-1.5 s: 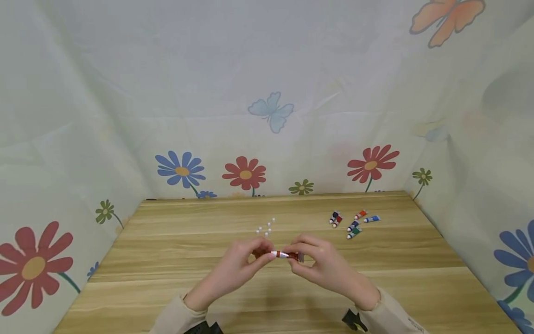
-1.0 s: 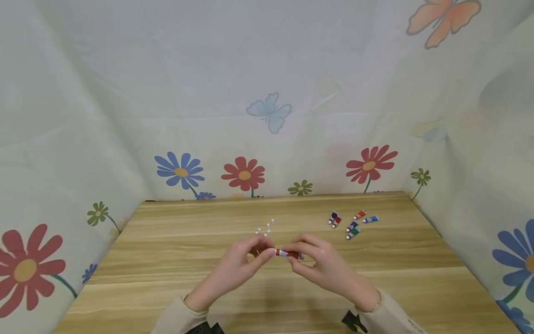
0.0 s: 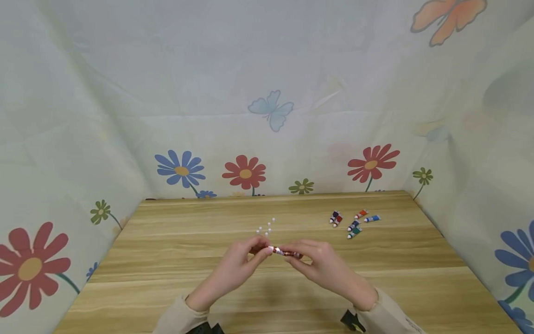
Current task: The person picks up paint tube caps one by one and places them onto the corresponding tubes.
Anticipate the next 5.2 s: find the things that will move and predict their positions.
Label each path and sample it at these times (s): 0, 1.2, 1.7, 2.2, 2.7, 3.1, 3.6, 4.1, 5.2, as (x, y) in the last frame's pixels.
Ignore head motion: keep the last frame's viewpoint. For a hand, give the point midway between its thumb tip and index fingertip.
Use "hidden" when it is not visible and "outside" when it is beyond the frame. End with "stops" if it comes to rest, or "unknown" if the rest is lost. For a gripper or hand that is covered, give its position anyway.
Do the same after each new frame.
red-brown paint tube: (285, 252) (271, 249) (265, 253) (258, 260) (254, 262) (252, 262) stops
left hand: (269, 248) (251, 236) (236, 234) (234, 233) (235, 236) (235, 236) (236, 238) stops
right hand: (277, 253) (267, 250) (261, 250) (254, 257) (250, 259) (247, 260) (244, 259) (244, 261) (306, 231)

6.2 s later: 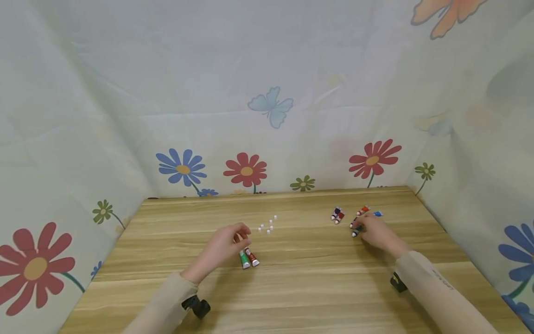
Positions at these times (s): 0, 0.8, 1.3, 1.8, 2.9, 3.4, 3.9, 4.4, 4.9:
dark green paint tube: (357, 231) (359, 231) (360, 232) (360, 232) (355, 217) (328, 215) (308, 218) (298, 226) (296, 228)
small white cap: (259, 229) (259, 229) (259, 228) (259, 230) (258, 212) (261, 201) (265, 204) (276, 215) (280, 221)
left hand: (247, 236) (255, 230) (255, 227) (257, 230) (255, 213) (259, 202) (262, 207) (272, 217) (276, 222)
right hand: (350, 230) (351, 233) (351, 235) (351, 234) (345, 219) (320, 218) (300, 220) (289, 226) (285, 227)

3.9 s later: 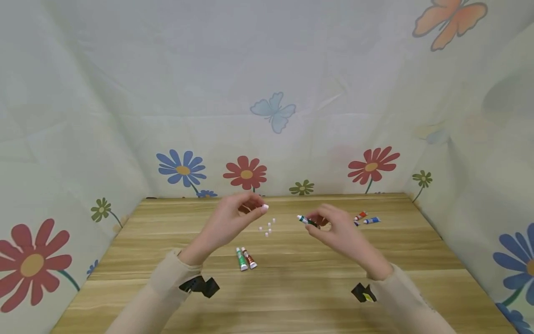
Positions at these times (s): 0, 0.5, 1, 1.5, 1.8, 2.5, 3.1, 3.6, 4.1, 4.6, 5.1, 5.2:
dark green paint tube: (308, 221) (297, 227) (294, 229) (293, 233) (293, 235) (293, 239) (290, 245) (292, 248) stops
small white cap: (266, 206) (277, 217) (280, 223) (280, 228) (280, 230) (283, 235) (281, 242) stops
left hand: (262, 209) (272, 219) (276, 225) (276, 228) (277, 230) (280, 231) (277, 242) stops
right hand: (299, 223) (288, 229) (285, 230) (283, 234) (283, 236) (283, 239) (280, 245) stops

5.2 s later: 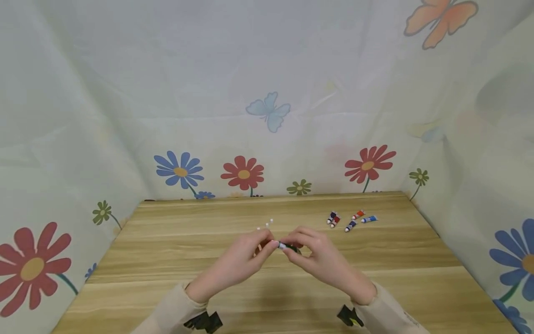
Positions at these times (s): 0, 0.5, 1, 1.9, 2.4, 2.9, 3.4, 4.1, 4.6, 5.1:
dark green paint tube: (288, 247) (285, 251) (282, 251) (279, 247) (274, 238) (265, 237) (258, 246) (253, 254) stops
small white cap: (277, 243) (275, 248) (274, 247) (270, 238) (266, 228) (259, 225) (252, 237) (250, 246) stops
left hand: (273, 245) (273, 251) (270, 249) (265, 241) (262, 228) (252, 221) (244, 224) (242, 226) stops
right hand: (275, 246) (275, 251) (274, 249) (276, 248) (270, 238) (263, 240) (255, 248) (250, 255) (248, 257) (250, 265)

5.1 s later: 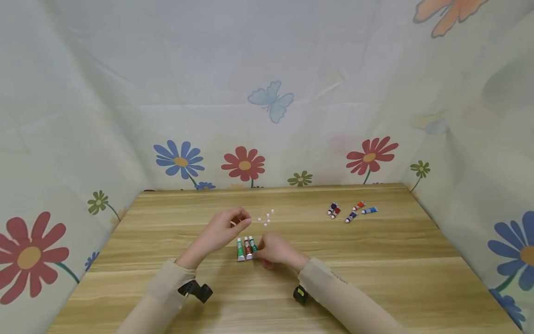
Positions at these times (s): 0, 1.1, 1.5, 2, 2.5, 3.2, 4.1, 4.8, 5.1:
small white cap: (259, 219) (259, 219) (259, 219) (258, 221) (256, 223) (247, 222) (243, 225) stops
right hand: (251, 256) (271, 262) (284, 258) (294, 258) (308, 251) (340, 228) (342, 221) stops

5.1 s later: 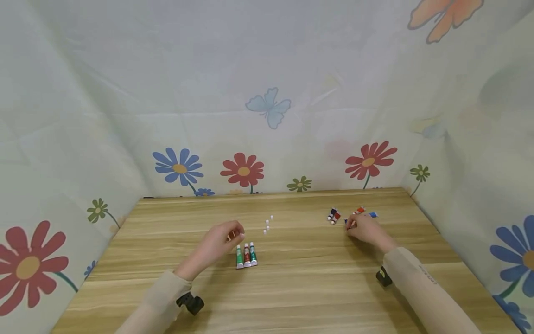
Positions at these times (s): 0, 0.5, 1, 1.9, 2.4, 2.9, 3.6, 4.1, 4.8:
dark purple paint tube: (349, 223) (349, 226) (348, 233) (318, 236) (300, 249) (291, 260) (288, 263) stops
small white cap: (243, 235) (242, 238) (245, 240) (254, 239) (268, 244) (273, 252) (275, 256) (277, 259) (276, 264)
left hand: (241, 234) (240, 237) (243, 239) (252, 238) (265, 243) (271, 249) (274, 254) (275, 256) (274, 261)
right hand: (341, 228) (340, 226) (339, 232) (307, 238) (289, 249) (281, 258) (278, 263) stops

